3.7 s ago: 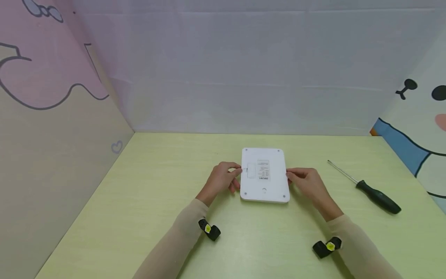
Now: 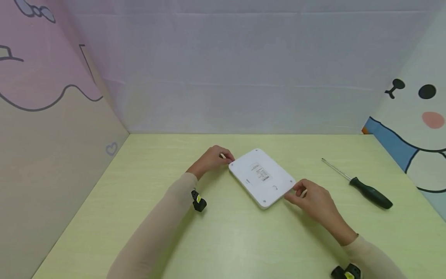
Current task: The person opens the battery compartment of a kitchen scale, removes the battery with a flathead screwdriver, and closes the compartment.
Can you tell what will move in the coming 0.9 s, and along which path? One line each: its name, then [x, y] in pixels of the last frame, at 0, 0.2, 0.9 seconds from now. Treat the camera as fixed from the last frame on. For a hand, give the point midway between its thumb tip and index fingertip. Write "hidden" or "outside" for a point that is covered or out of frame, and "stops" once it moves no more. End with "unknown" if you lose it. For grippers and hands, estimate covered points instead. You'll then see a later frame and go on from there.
left hand: [232, 161] [231, 164] [229, 171]

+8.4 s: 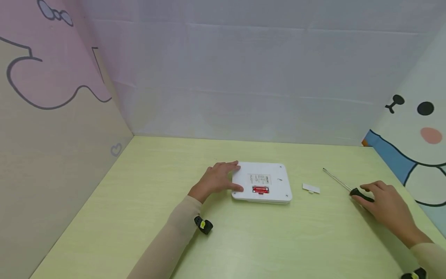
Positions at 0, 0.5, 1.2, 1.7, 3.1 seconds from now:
screwdriver with dark green handle: [357, 194] [357, 194] [357, 192] [356, 185] [300, 174]
right hand: [355, 193] [358, 199] [359, 198] [357, 190] [305, 176]

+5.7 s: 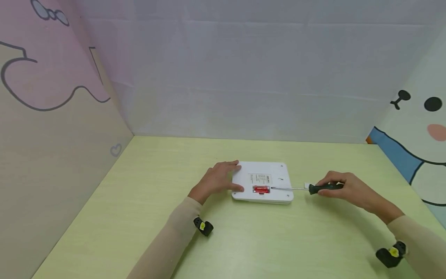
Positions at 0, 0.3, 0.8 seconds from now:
screwdriver with dark green handle: [311, 189] [311, 185] [302, 180]
right hand: [316, 190] [316, 185] [308, 180]

